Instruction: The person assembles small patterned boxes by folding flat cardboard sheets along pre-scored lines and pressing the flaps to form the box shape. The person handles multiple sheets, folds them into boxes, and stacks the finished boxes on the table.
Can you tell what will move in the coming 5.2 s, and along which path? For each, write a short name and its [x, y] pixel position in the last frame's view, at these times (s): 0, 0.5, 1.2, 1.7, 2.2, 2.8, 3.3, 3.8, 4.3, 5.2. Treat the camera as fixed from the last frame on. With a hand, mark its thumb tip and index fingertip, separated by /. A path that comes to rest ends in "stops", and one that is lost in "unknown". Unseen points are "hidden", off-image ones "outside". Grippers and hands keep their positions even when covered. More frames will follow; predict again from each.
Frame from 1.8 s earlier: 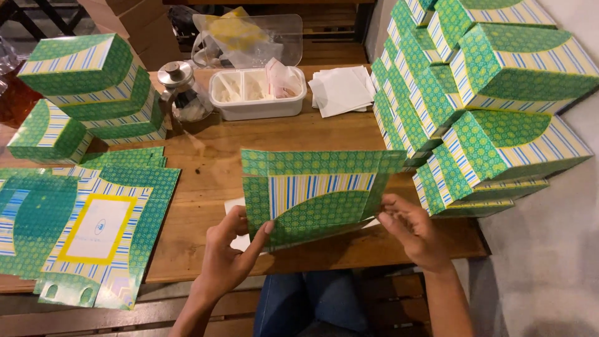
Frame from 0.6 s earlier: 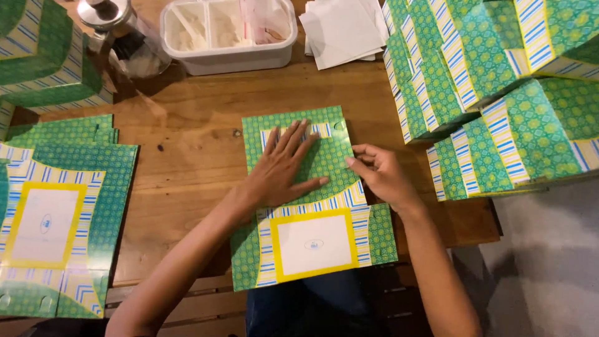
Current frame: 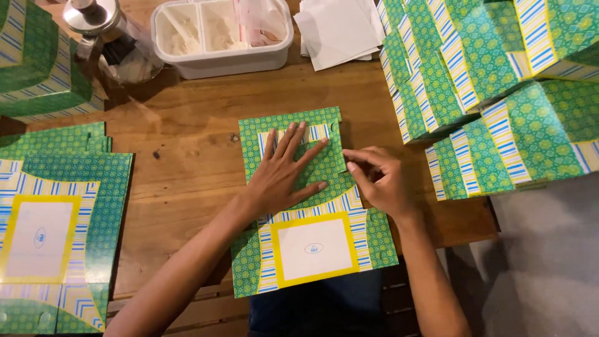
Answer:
left hand: [329, 186]/[324, 136] [325, 186]/[318, 135] [320, 186]/[321, 150] [323, 190]/[321, 157] [323, 191]/[320, 151] [322, 189]/[318, 152] [321, 188]/[318, 149] [321, 187]/[317, 153] [322, 188]/[317, 156] [321, 186]/[315, 159]
right hand: [348, 166]/[342, 154] [333, 177]/[324, 161] [333, 175]/[324, 162] [334, 172]/[327, 166] [334, 184]/[323, 162] [313, 160]/[320, 128] [316, 164]/[317, 135] [320, 198]/[322, 169] [314, 159]/[315, 132] [322, 195]/[322, 167]

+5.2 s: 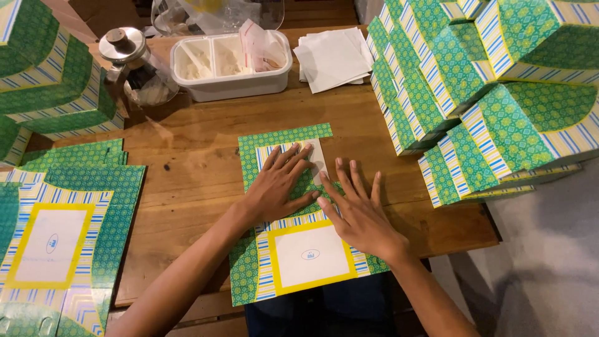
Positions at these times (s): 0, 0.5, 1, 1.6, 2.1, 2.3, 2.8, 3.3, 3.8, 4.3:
green patterned cardboard box sheet: [299, 208] [300, 206] [302, 201] [308, 198] stops
left hand: [319, 194]/[313, 168] [310, 187]/[309, 166] [263, 167]/[249, 132] [249, 141]/[243, 123] [253, 146]/[247, 122] [265, 163]/[260, 127] [272, 168]/[265, 137] [284, 203]/[277, 172] [281, 174]/[270, 153] [285, 162]/[269, 142]
right hand: [318, 197]/[319, 174] [317, 157]/[310, 139] [307, 156]/[281, 135] [316, 154]/[293, 135] [320, 154]/[296, 132] [313, 154]/[288, 132] [276, 170]/[272, 141] [277, 173]/[274, 140] [276, 174]/[273, 139] [280, 171]/[276, 138]

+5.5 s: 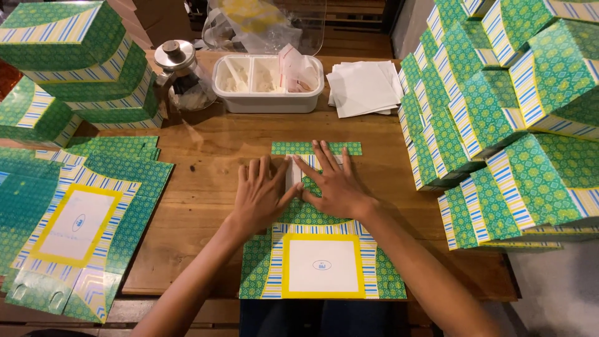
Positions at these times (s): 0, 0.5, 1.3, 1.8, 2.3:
left hand: [299, 184]/[286, 163] [302, 183]/[290, 160] [303, 214]/[289, 185] [313, 175]/[292, 153] [313, 195]/[297, 175]
right hand: [295, 190]/[294, 157] [297, 188]/[296, 156] [294, 189]/[296, 158] [302, 191]/[296, 155] [317, 181]/[311, 148]

